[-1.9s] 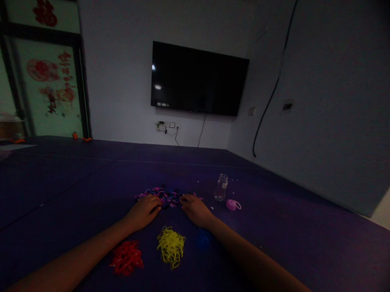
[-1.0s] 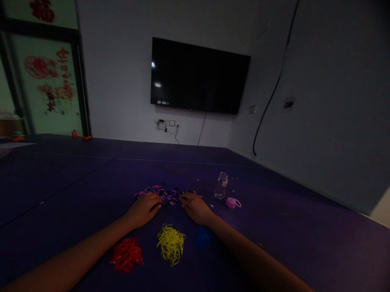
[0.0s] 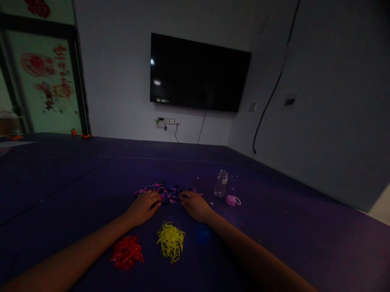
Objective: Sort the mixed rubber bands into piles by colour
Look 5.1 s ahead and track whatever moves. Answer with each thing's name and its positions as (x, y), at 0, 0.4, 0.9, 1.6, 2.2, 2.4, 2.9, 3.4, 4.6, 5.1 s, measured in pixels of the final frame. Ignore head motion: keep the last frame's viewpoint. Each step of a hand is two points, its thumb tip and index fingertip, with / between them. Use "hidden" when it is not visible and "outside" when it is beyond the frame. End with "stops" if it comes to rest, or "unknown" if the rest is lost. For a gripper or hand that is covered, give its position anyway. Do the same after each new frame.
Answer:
right hand: (182, 204)/(177, 202) (182, 203)/(177, 202) (185, 201)/(177, 197) (190, 197)/(183, 195) (185, 200)/(181, 202) (185, 200)/(182, 201) (190, 200)/(180, 197) (191, 200)/(183, 199) (193, 196)/(190, 197) (187, 204)/(181, 205)

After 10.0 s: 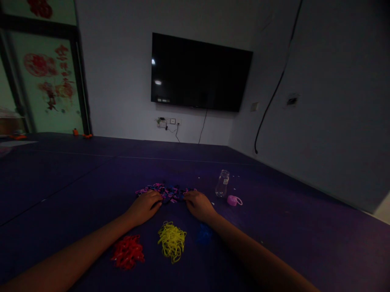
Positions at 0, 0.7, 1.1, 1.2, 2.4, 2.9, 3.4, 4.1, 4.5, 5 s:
right hand: (188, 202)/(181, 201) (188, 202)/(181, 202) (188, 203)/(181, 202) (188, 204)/(181, 203) (189, 204)/(182, 205) (189, 204)/(183, 205) (201, 212)/(198, 220) (196, 203)/(194, 209) (194, 194)/(186, 190) (189, 204)/(178, 194)

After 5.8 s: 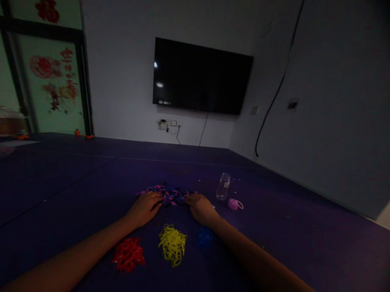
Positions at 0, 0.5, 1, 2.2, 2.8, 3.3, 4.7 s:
right hand: (192, 208)/(182, 206) (189, 208)/(178, 201) (186, 208)/(178, 203) (186, 208)/(179, 205) (202, 197)/(199, 205) (199, 194)/(194, 200) (195, 195)/(189, 194)

